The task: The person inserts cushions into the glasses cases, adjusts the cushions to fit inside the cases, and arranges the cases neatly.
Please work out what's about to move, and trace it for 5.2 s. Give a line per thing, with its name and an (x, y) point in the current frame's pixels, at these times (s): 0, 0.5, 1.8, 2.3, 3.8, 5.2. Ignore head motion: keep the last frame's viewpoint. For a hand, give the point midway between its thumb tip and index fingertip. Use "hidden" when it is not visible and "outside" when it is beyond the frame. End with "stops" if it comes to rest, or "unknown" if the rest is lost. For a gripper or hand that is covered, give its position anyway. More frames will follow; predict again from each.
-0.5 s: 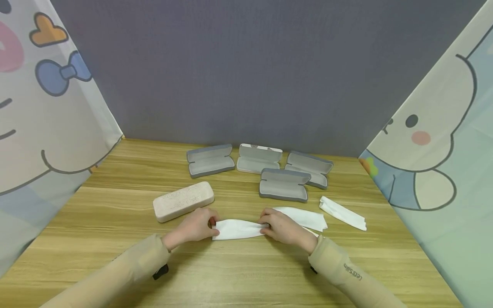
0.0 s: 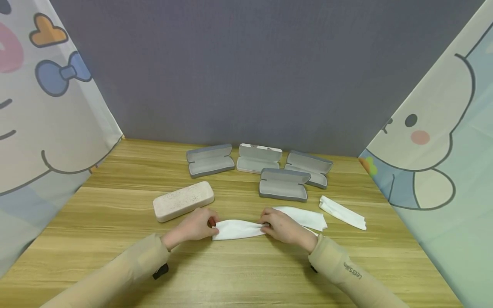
folded white cloth: (240, 229) (239, 229) (260, 200) (270, 189) (285, 184) (283, 190)
left hand: (215, 233) (215, 234) (237, 203) (248, 188) (268, 182) (266, 187)
right hand: (259, 232) (259, 232) (282, 206) (293, 197) (307, 188) (301, 193)

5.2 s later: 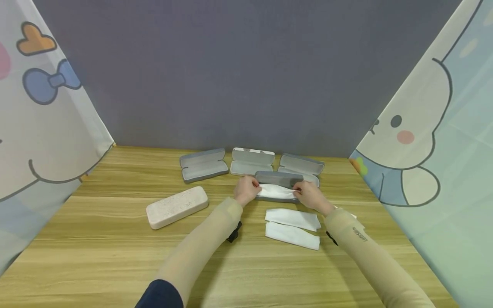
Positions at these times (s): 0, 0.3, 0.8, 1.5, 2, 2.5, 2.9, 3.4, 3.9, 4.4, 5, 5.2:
left hand: (260, 190) (259, 190) (258, 191) (259, 189) (258, 188) (256, 176) (258, 175) (259, 176) (259, 176) (260, 178) stops
right hand: (295, 194) (294, 197) (293, 198) (294, 196) (297, 192) (299, 185) stops

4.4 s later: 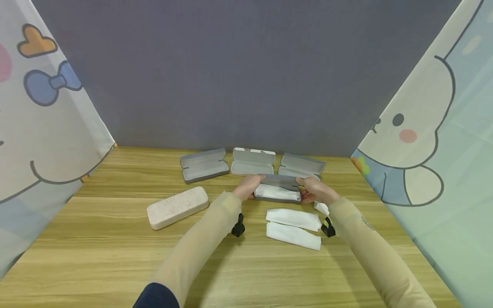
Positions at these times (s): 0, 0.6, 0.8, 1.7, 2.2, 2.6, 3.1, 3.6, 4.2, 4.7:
left hand: (261, 178) (262, 179) (262, 179) (260, 183) (259, 184) (258, 183) (257, 184) (257, 186) (255, 190) (254, 190)
right hand: (301, 183) (301, 183) (300, 183) (299, 187) (299, 188) (301, 189) (302, 189) (301, 190) (300, 195) (299, 196)

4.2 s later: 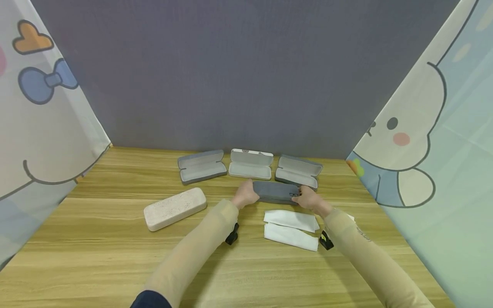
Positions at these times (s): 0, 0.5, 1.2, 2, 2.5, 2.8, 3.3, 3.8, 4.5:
dark gray glasses case: (276, 192) (275, 193) (271, 195) (257, 199) (244, 205) (236, 210) (220, 217) (207, 222) (204, 222)
left hand: (253, 191) (252, 192) (250, 196) (236, 206) (220, 216) (209, 223) (188, 233) (172, 240) (167, 242)
right hand: (298, 196) (297, 198) (291, 198) (276, 199) (262, 204) (252, 207) (234, 213) (220, 216) (216, 219)

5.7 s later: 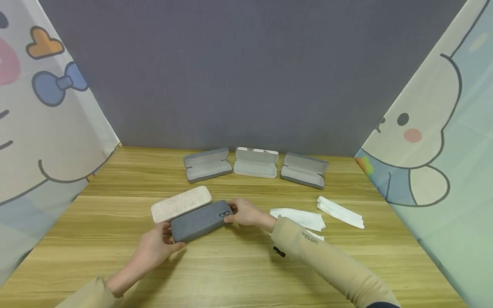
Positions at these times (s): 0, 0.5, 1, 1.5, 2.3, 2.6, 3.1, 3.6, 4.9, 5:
white patterned glasses case: (257, 163) (257, 163) (257, 163) (257, 163) (257, 163) (257, 163) (258, 164) (258, 164) (260, 176) (260, 176)
left hand: (172, 240) (167, 219) (194, 182) (226, 158) (236, 154) (236, 154) (235, 153) (236, 152) (237, 162) (237, 163)
right hand: (221, 216) (226, 206) (244, 179) (272, 161) (276, 156) (276, 158) (275, 158) (277, 158) (281, 167) (282, 169)

